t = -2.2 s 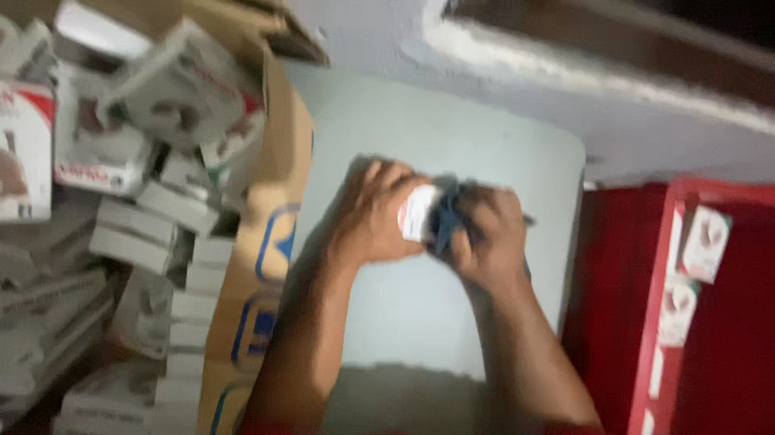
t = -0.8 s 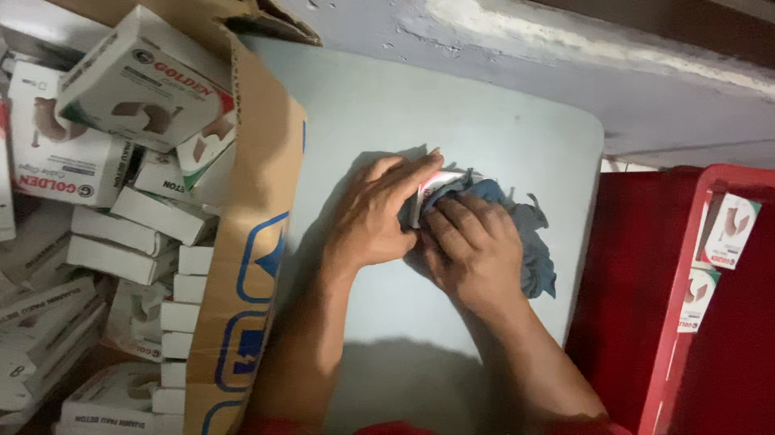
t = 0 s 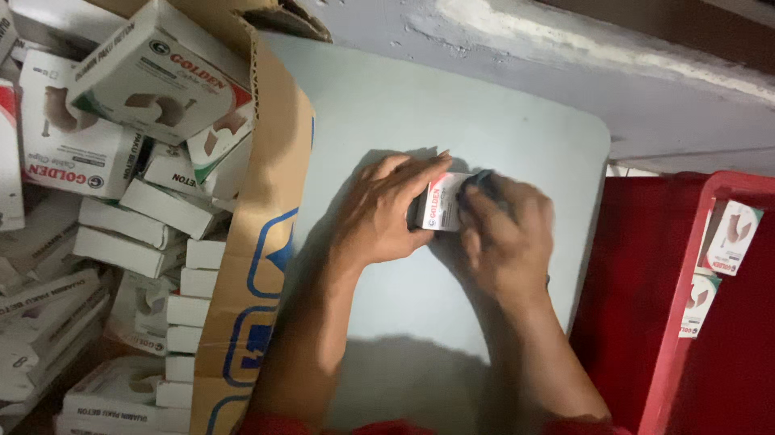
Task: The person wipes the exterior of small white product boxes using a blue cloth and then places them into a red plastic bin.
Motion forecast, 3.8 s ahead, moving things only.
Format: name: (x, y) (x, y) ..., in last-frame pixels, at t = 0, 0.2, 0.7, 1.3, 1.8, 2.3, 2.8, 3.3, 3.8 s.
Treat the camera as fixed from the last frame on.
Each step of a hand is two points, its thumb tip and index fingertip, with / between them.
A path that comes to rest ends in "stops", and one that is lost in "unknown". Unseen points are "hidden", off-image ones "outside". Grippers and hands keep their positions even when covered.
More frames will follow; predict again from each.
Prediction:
blue cloth: (492, 203) (505, 189) (490, 204) (532, 251) (518, 246) (516, 226) (519, 227) (516, 230) (530, 236)
left hand: (427, 230)/(450, 158) (427, 233)/(451, 159) (421, 235)/(454, 168) (425, 237)/(453, 168) (416, 232)/(448, 178) stops
right hand: (462, 220)/(468, 189) (486, 198)/(485, 187) (462, 214)/(474, 191) (459, 224)/(468, 191) (442, 260)/(423, 230) (497, 215)/(486, 213) (475, 213)/(480, 195) (452, 229)/(470, 191) (447, 241)/(447, 206)

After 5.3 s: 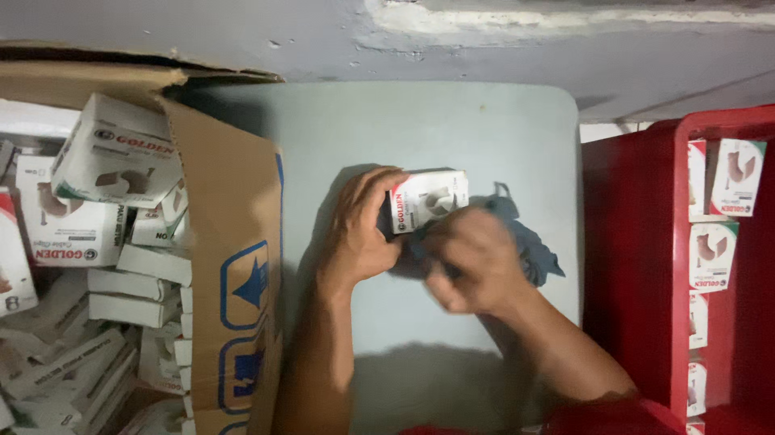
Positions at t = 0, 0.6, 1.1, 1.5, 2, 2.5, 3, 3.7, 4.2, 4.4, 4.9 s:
small white Golden cable clip box: (430, 201) (432, 210) (431, 206) (431, 212) (421, 206) (421, 203) (411, 204) (421, 203) stops
blue cloth: (504, 239) (506, 225) (481, 214) (487, 215) (469, 208) (466, 212) (448, 211) (492, 214) (491, 210) (498, 208) (511, 217)
left hand: (403, 234)/(406, 175) (408, 242)/(406, 177) (402, 242)/(410, 174) (398, 242)/(406, 189) (388, 242)/(394, 178) (386, 242)/(392, 176) (374, 231)/(397, 185) (392, 236)/(397, 177) (398, 244)/(403, 180) (400, 240)/(405, 175) (401, 235)/(404, 177)
right hand: (424, 270)/(425, 256) (418, 237)/(412, 196) (409, 248)/(397, 211) (422, 258)/(419, 253) (423, 259)/(427, 211) (418, 258)/(413, 256) (398, 248)/(418, 194) (411, 243)/(410, 222) (408, 236)/(410, 223) (428, 244)/(420, 240) (445, 211)/(451, 199)

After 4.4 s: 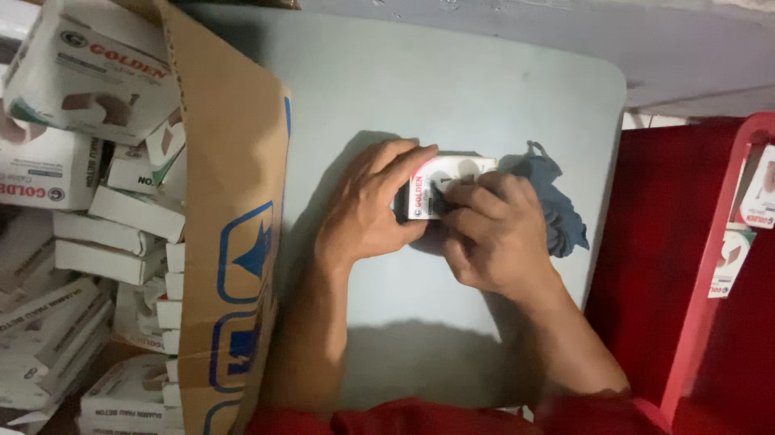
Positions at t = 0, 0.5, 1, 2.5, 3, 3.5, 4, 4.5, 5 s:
blue cloth: (541, 201) (557, 213) (556, 218) (542, 209) (479, 221) (461, 206) (476, 192) (502, 220) (540, 228)
left hand: (421, 221)/(440, 150) (423, 216)/(440, 152) (420, 219)/(441, 153) (415, 227)/(451, 158) (415, 227)/(450, 169) (418, 225)/(450, 177) (422, 224)/(454, 163) (413, 225)/(444, 152) (423, 222)/(444, 162)
right hand: (455, 230)/(446, 225) (481, 197)/(488, 183) (482, 232)/(482, 203) (445, 241)/(427, 235) (463, 262)/(447, 207) (468, 211)/(466, 165) (495, 179)/(484, 154) (422, 236)/(428, 210) (454, 211)/(449, 185)

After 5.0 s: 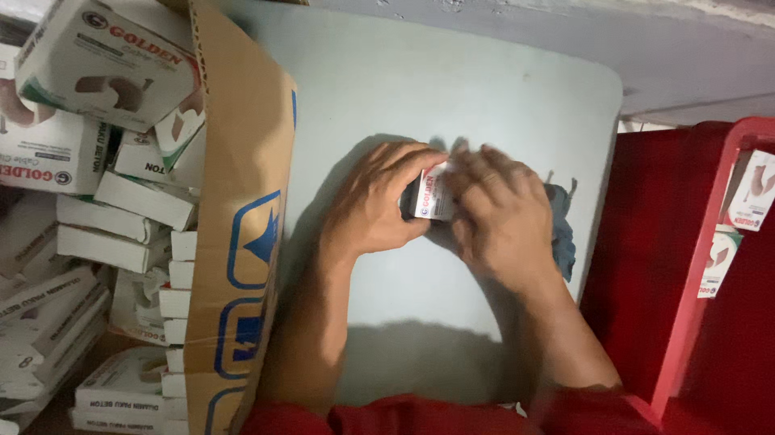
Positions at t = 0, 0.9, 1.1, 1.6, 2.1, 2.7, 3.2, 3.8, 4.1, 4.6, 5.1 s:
small white Golden cable clip box: (453, 191) (452, 182) (454, 179) (455, 181) (454, 175) (456, 176) (453, 174) (453, 175) (456, 174) (464, 167) (471, 173)
blue cloth: (540, 224) (499, 202) (494, 207) (526, 198) (484, 168) (488, 162) (486, 152) (495, 177) (486, 165) (491, 154) (491, 172)
left hand: (425, 216)/(448, 157) (429, 213)/(441, 150) (427, 223)/(442, 149) (428, 214)/(442, 146) (427, 208)/(438, 144) (433, 211)/(441, 146) (425, 211)/(440, 139) (430, 212)/(440, 143) (430, 210)/(444, 141) (449, 200)/(440, 155) (447, 195)/(444, 156)
right hand: (456, 206)/(452, 180) (444, 192)/(445, 165) (427, 224)/(416, 193) (476, 181)/(468, 166) (481, 182)/(478, 154) (471, 184)/(473, 149) (460, 182)/(461, 147) (448, 193)/(441, 162) (458, 182)/(465, 144) (477, 186)/(501, 151) (481, 203)/(511, 162)

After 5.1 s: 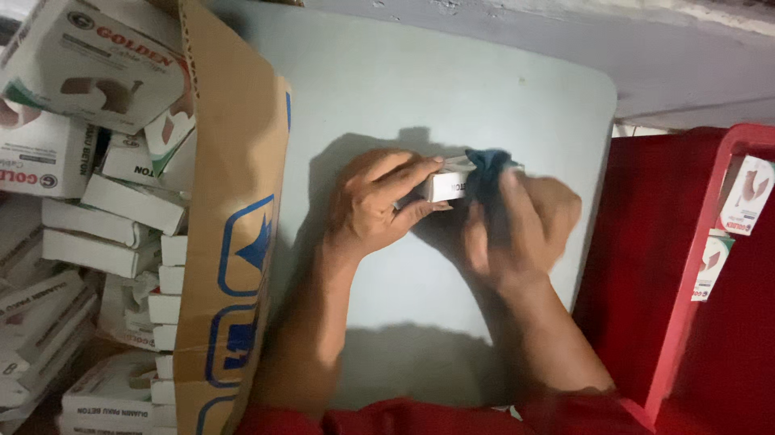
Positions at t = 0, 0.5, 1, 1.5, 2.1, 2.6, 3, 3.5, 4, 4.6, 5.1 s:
small white Golden cable clip box: (467, 178) (476, 171) (474, 171) (473, 166) (467, 165) (465, 169) (468, 169) (466, 166) (472, 167) (449, 164) (444, 186)
blue cloth: (488, 178) (465, 194) (480, 190) (475, 200) (503, 168) (507, 156) (518, 151) (498, 156) (478, 191) (483, 181) (481, 178)
left hand: (443, 200)/(440, 161) (437, 192)/(438, 185) (434, 191)/(444, 179) (432, 188)/(447, 172) (437, 188)/(444, 169) (434, 186)/(443, 170) (441, 190)/(447, 169) (435, 191)/(444, 169) (430, 187)/(441, 170) (441, 201)/(426, 139) (422, 214)/(436, 150)
right hand: (478, 208)/(508, 168) (449, 217)/(452, 181) (452, 218)/(443, 184) (442, 241)/(444, 206) (489, 193)/(502, 158) (484, 194)/(497, 169) (509, 180)/(519, 156) (478, 227)/(490, 166) (435, 236)/(443, 194) (449, 207)/(463, 159) (466, 207)/(471, 166)

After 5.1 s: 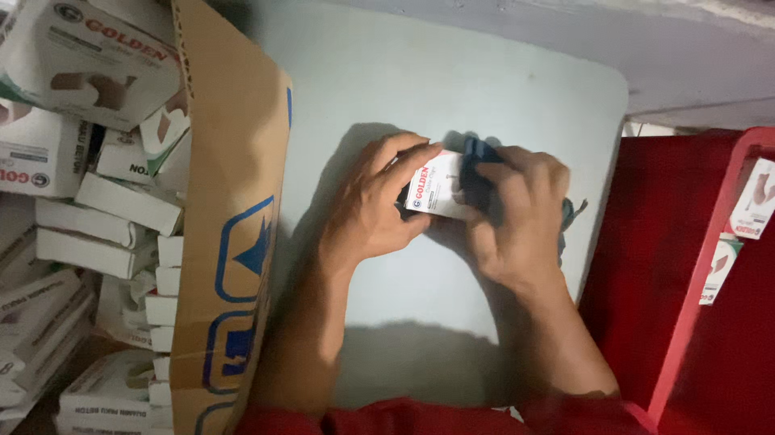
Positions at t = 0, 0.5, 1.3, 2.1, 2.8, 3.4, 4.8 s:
small white Golden cable clip box: (448, 186) (459, 184) (465, 189) (453, 183) (458, 173) (473, 180) (463, 194)
blue cloth: (487, 179) (517, 218) (519, 216) (510, 192) (508, 227) (513, 230) (491, 217)
left hand: (425, 214)/(440, 150) (422, 216)/(439, 159) (417, 225)/(449, 164) (426, 214)/(431, 162) (412, 215)/(432, 156) (423, 220)/(446, 166) (453, 222)/(460, 158)
right hand: (470, 208)/(477, 167) (451, 225)/(431, 199) (460, 236)/(448, 237) (487, 197)/(484, 166) (437, 234)/(428, 206) (431, 230)/(427, 197) (499, 246)/(491, 212)

